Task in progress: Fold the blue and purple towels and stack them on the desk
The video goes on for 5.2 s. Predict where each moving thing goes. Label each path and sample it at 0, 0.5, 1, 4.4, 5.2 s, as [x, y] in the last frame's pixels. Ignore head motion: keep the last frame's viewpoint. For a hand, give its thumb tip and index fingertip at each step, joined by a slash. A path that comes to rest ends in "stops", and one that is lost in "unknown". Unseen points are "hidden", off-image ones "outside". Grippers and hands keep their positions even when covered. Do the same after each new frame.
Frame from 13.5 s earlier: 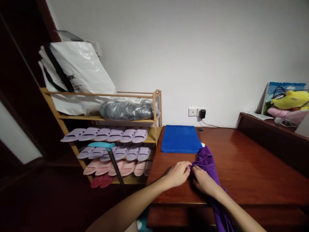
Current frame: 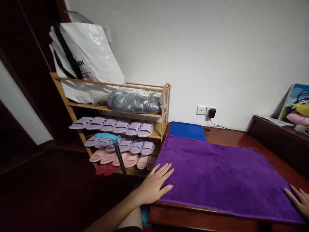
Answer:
purple towel: [217, 174] [216, 173] [215, 172] [213, 171] [241, 139]
left hand: [170, 186]/[176, 169] [169, 191]/[176, 174] [167, 195]/[175, 177] [211, 113]/[211, 113] [191, 104]/[192, 103]

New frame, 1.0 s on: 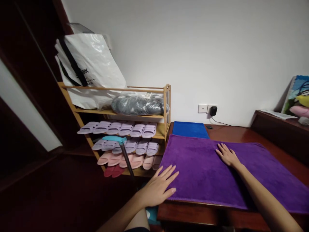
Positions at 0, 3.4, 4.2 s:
purple towel: [220, 169] [217, 167] [243, 134]
left hand: [175, 192]/[181, 175] [213, 111]/[213, 111] [193, 104]/[194, 103]
right hand: [218, 153]/[219, 146] [293, 194]/[295, 184] outside

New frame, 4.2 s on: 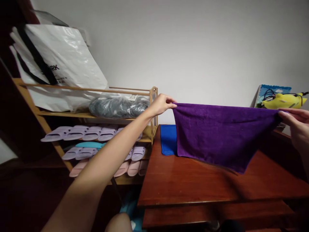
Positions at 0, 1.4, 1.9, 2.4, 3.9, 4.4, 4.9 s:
purple towel: [220, 134] [205, 140] [209, 142] [205, 174] [187, 177] stops
left hand: [176, 107]/[177, 106] [160, 105]/[160, 109] [154, 103]/[152, 110] [149, 119]/[146, 126] [176, 149]/[174, 143] [176, 150]/[176, 143] [178, 170]/[179, 158]

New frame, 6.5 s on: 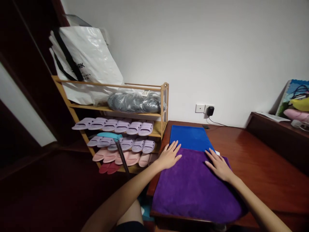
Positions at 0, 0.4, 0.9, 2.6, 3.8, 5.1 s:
purple towel: [196, 184] [193, 184] [196, 193] [209, 142] [191, 158] [191, 155]
blue towel: [190, 139] [190, 143] [193, 150] stops
left hand: [182, 156]/[182, 146] [179, 166]/[180, 155] [171, 164]/[172, 158] [151, 100]/[149, 102] [172, 126]/[171, 128] [163, 180]/[170, 168]
right hand: [206, 163]/[205, 152] [208, 176]/[207, 161] [228, 180]/[226, 172] [278, 115]/[273, 112] unknown

